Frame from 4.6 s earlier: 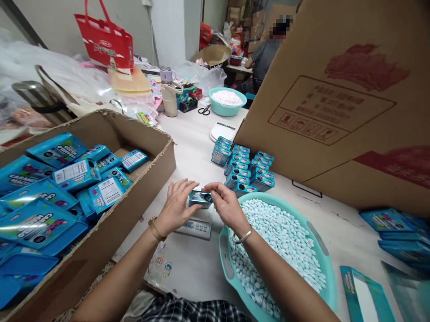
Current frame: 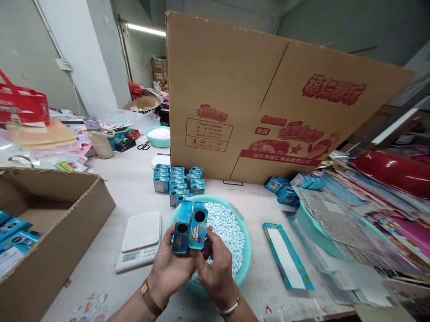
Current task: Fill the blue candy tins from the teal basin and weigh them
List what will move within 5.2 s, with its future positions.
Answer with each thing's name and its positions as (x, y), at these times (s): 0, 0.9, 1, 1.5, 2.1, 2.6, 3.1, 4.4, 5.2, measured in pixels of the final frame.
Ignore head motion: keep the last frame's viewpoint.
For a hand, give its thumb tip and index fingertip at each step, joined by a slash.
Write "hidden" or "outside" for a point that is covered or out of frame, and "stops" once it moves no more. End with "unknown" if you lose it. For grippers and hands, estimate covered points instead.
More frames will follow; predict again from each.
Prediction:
blue candy tin: (181, 228) (184, 219) (161, 210) (185, 215) (211, 227) (205, 220) (199, 217) (207, 232) (199, 213)
blue candy tin: (198, 226) (181, 234) (157, 227) (186, 225) (211, 235) (206, 231) (201, 229) (207, 241) (200, 223)
left hand: (181, 222)/(195, 224) (184, 245)/(171, 210) (169, 232)/(153, 205) (179, 234)/(187, 205) (202, 242)/(211, 220) (210, 237)/(209, 215) (203, 233)/(199, 209) (200, 244)/(206, 227) (201, 231)/(198, 208)
right hand: (195, 250)/(203, 231) (193, 239)/(192, 219) (190, 245)/(189, 225) (196, 240)/(188, 233) (222, 214)/(219, 209) (222, 208)/(220, 208) (213, 199)/(209, 203) (215, 217)/(214, 214) (213, 198)/(210, 202)

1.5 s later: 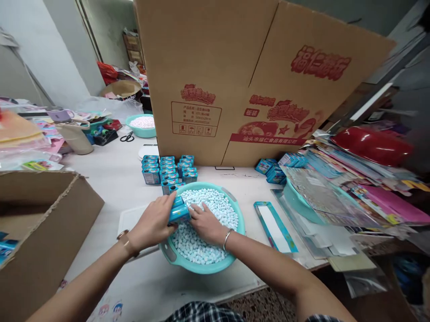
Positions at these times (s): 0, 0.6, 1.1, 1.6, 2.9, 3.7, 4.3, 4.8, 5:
blue candy tin: (177, 204) (205, 212) (198, 207) (192, 204) (201, 218) (192, 201) (192, 199) (201, 208) (198, 206)
blue candy tin: (179, 214) (206, 220) (201, 217) (195, 215) (202, 226) (194, 210) (194, 210) (202, 222) (199, 220)
left hand: (173, 223)/(179, 194) (197, 227)/(205, 206) (205, 222)/(202, 201) (197, 219)/(192, 197) (195, 229)/(200, 213) (195, 218)/(190, 196) (194, 219)/(189, 195) (203, 228)/(198, 202) (204, 226)/(197, 200)
right hand: (191, 226)/(183, 221) (214, 200)/(212, 195) (215, 193)/(213, 194) (205, 186)/(201, 190) (209, 203)/(208, 200) (204, 185)/(203, 189) (210, 183)/(206, 185) (216, 184)/(202, 191) (211, 186)/(199, 190)

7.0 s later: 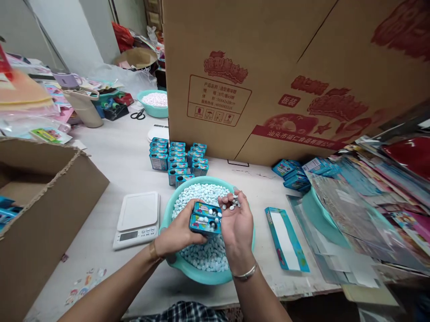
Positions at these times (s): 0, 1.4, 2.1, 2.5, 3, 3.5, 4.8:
blue candy tin: (208, 211) (181, 210) (130, 206) (132, 207) (132, 207) (134, 203) (120, 205)
blue candy tin: (205, 224) (172, 230) (109, 227) (107, 294) (144, 278) stops
left hand: (205, 242)/(204, 205) (174, 243)/(173, 201) (112, 235)/(109, 226) (110, 296)/(109, 288) (122, 279)/(120, 239) (139, 206)/(135, 193) (108, 211)/(107, 197)
right hand: (241, 192)/(240, 195) (239, 197)/(240, 200) (235, 204)/(236, 207) (198, 224)/(205, 212) (221, 206)/(223, 208) (163, 170)/(162, 179) (173, 169)/(172, 175)

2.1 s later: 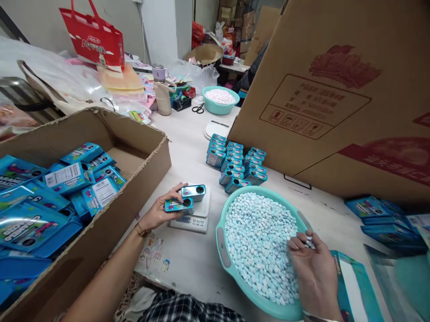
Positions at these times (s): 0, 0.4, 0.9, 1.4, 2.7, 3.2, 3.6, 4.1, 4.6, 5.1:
blue candy tin: (193, 192) (194, 193) (194, 193) (197, 191) (193, 191) (192, 191) (193, 192) (249, 203) (265, 204) (193, 193)
blue candy tin: (179, 206) (172, 263) (199, 264) stops
left hand: (184, 215)/(180, 205) (177, 268)/(178, 260) (188, 257)/(187, 221) (203, 196)/(201, 183) (184, 193)/(183, 180) (192, 198)/(192, 182) (192, 200)/(191, 185) (244, 206)/(258, 192) (260, 209)/(270, 197) (193, 197)/(190, 182)
right hand: (308, 231)/(308, 234) (253, 234)/(260, 223) (289, 227)/(288, 229) (235, 169)/(234, 177) (245, 170)/(245, 177) (228, 165)/(229, 173) (243, 182)/(243, 192) (292, 210)/(277, 205) (283, 214)/(286, 211) (288, 223)/(292, 218)

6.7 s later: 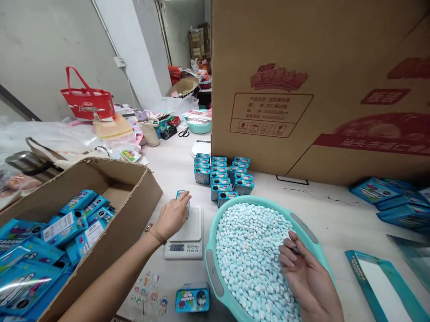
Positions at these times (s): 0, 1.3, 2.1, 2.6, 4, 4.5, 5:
blue candy tin: (183, 200) (200, 183) stops
blue candy tin: (192, 299) (181, 257) (180, 216) (180, 217) (183, 221) stops
blue candy tin: hidden hidden hidden hidden (94, 239) (94, 271) outside
left hand: (184, 206)/(192, 197) (182, 266)/(186, 251) (154, 229)/(145, 212) (177, 225)/(170, 203) (100, 245)/(107, 226) unknown
right hand: (294, 240)/(291, 233) (284, 248)/(285, 239) (269, 227)/(272, 224) (213, 194)/(214, 199) (255, 218)/(257, 223) (202, 188)/(202, 196) (194, 184)/(192, 193)

